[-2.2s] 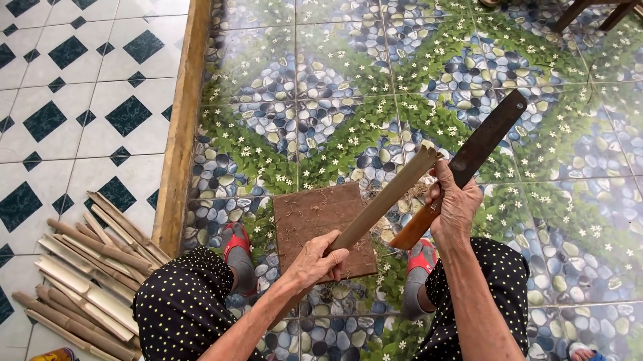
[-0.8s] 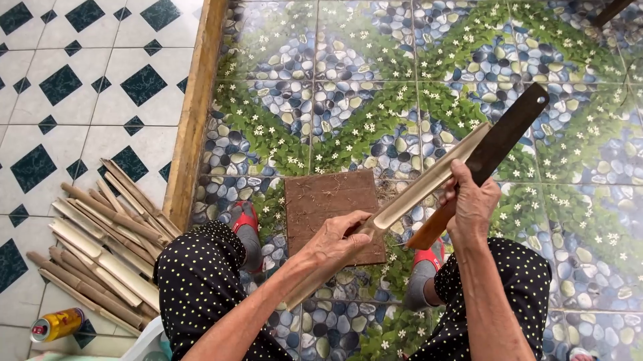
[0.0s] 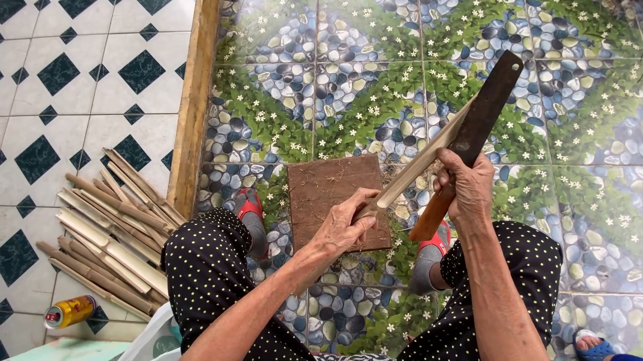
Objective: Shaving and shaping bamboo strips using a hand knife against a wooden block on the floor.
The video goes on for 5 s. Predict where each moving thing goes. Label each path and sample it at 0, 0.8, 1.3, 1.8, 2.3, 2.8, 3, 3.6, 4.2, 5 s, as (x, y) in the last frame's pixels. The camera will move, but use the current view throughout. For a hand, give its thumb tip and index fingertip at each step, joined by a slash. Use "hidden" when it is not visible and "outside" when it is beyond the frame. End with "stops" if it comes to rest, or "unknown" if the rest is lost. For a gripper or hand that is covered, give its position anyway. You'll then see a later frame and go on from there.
split bamboo strip: (384, 202) (378, 193) (372, 189) (378, 188) (377, 187) (367, 188) (369, 191) (379, 175) (342, 169) (305, 156)
large knife with wooden handle: (467, 148) (463, 144) (467, 144) (464, 146) (454, 145) (446, 150) (436, 157) (443, 159) (421, 167) (426, 171)
left hand: (373, 218)/(382, 196) (367, 213)/(376, 189) (363, 210)/(371, 187) (367, 212)/(375, 191) (366, 211)/(374, 190) (364, 208)/(371, 183) (367, 210)/(375, 182) (365, 196)/(375, 171) (353, 171)/(355, 150) (304, 150)/(310, 141)
right hand: (438, 150)/(449, 150) (433, 141)/(438, 131) (438, 141)/(439, 143) (437, 141)/(441, 129) (427, 144)/(427, 148) (424, 145)/(423, 138) (416, 147)/(413, 143) (434, 142)/(436, 155) (410, 150)/(411, 159) (428, 153)/(416, 156)

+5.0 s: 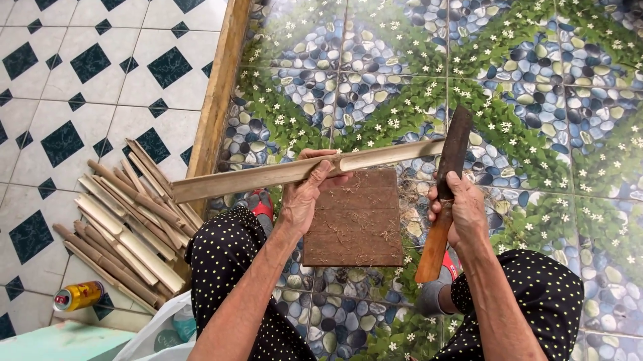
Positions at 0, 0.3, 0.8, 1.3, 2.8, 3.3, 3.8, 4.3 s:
split bamboo strip: (327, 165) (322, 168) (321, 172) (329, 172) (316, 172) (322, 183) (327, 188) (327, 192)
large knife with wooden handle: (446, 191) (442, 192) (448, 189) (413, 198) (432, 196) (361, 210) (381, 213) (396, 210)
left hand: (326, 160)/(332, 151) (328, 164)/(330, 156) (335, 170)/(336, 162) (347, 170)/(345, 161) (342, 172)/(337, 169) (345, 186)/(342, 179) (353, 184)/(346, 184) (354, 187)/(348, 187)
right hand: (450, 173)/(437, 174) (448, 173)/(435, 176) (453, 171)/(441, 175) (412, 183)/(403, 191) (433, 177)/(424, 186) (369, 220)/(363, 194) (379, 217)/(378, 214) (396, 213)/(392, 217)

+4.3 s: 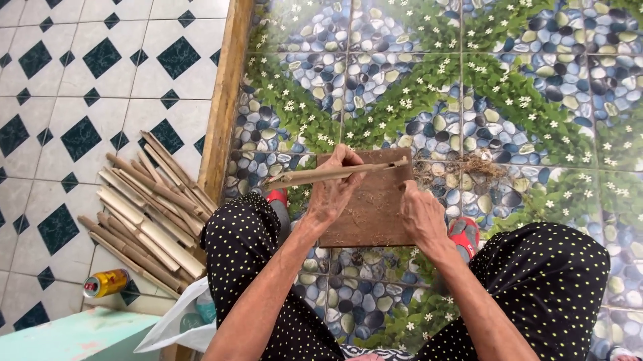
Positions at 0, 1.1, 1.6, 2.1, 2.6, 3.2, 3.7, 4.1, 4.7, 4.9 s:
split bamboo strip: (340, 172) (340, 161) (348, 163) (344, 157) (328, 155) (329, 153) (347, 144) (369, 177) (385, 176) (367, 179)
large knife with wooden handle: (410, 191) (414, 204) (422, 193) (430, 183) (399, 194) (410, 197) (408, 175) (397, 182) (429, 167) (414, 161)
left hand: (366, 167)/(360, 167) (354, 162)/(350, 151) (365, 169)/(368, 158) (366, 166)/(369, 153) (358, 163)/(354, 149) (348, 160)/(345, 148) (361, 152)/(356, 144) (368, 148)/(364, 134) (391, 197)/(385, 158) (378, 193)/(372, 155)
right hand: (409, 193)/(406, 198) (402, 191)/(394, 183) (413, 182)/(404, 171) (426, 174)/(428, 166) (389, 179)/(382, 183) (404, 184)/(404, 183) (392, 178)/(392, 169) (382, 191)/(391, 195) (420, 166)/(418, 162) (414, 175)/(411, 147)

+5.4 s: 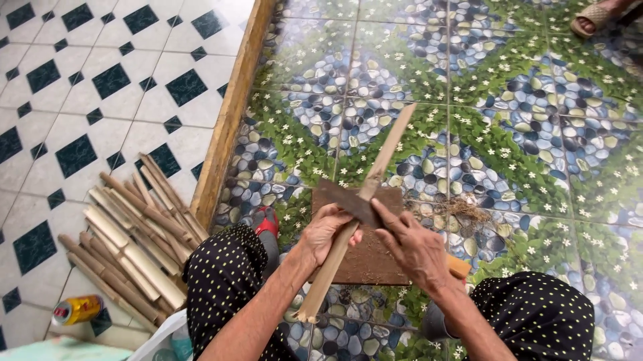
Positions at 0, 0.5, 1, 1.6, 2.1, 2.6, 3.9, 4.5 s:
split bamboo strip: (357, 215) (374, 211) (388, 229) (387, 202) (393, 215) (377, 205) (387, 213) (391, 222)
large knife with wooden handle: (387, 226) (439, 187) (489, 176) (420, 212) (491, 188) (450, 201) (475, 184) (558, 182)
left hand: (357, 213)/(362, 205) (363, 221)/(373, 208) (372, 247)/(384, 230) (364, 239)/(374, 210) (366, 247)/(380, 223) (358, 236)/(369, 208) (373, 250)/(373, 215) (375, 261)/(376, 227)
right hand: (380, 231)/(378, 203) (440, 199)/(445, 176) (484, 182)/(491, 162) (412, 222)/(420, 191) (478, 193)/(493, 168) (435, 202)/(445, 183) (467, 192)/(483, 167) (556, 168)/(562, 154)

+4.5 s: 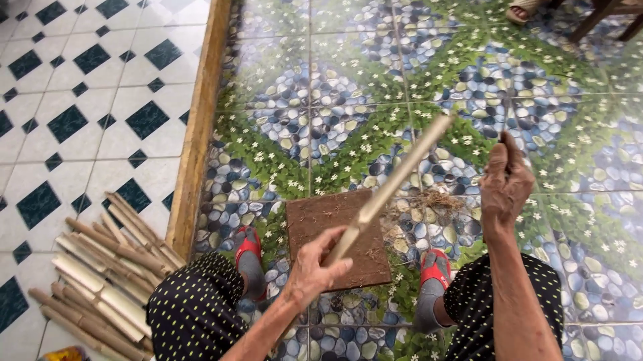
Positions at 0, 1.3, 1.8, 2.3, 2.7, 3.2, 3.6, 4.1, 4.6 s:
split bamboo strip: (360, 223) (352, 216) (331, 192) (311, 170) (296, 178) (281, 199) (278, 201) (279, 202) (285, 197)
large knife with wooden handle: (504, 160) (415, 170) (402, 171) (389, 173) (391, 215) (379, 224) (345, 236) (330, 248) (364, 215)
left hand: (349, 263)/(346, 230) (350, 242)/(356, 204) (369, 233)/(373, 214) (294, 200)/(299, 189) (329, 198)/(322, 199) (268, 197)/(269, 191) (254, 200)/(251, 196) (261, 200)/(258, 197) (290, 201)/(282, 184)
right hand: (499, 148)/(504, 134) (414, 181)/(415, 160) unknown

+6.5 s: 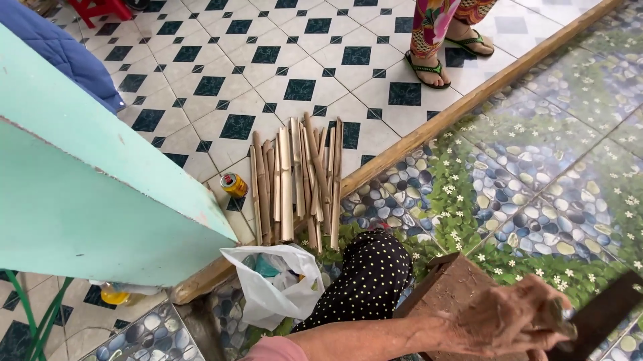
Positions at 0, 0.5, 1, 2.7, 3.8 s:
left hand: (557, 330)/(562, 297) (577, 342)/(599, 309) (547, 317)/(559, 305) (460, 283)/(469, 282) (233, 283)/(247, 274)

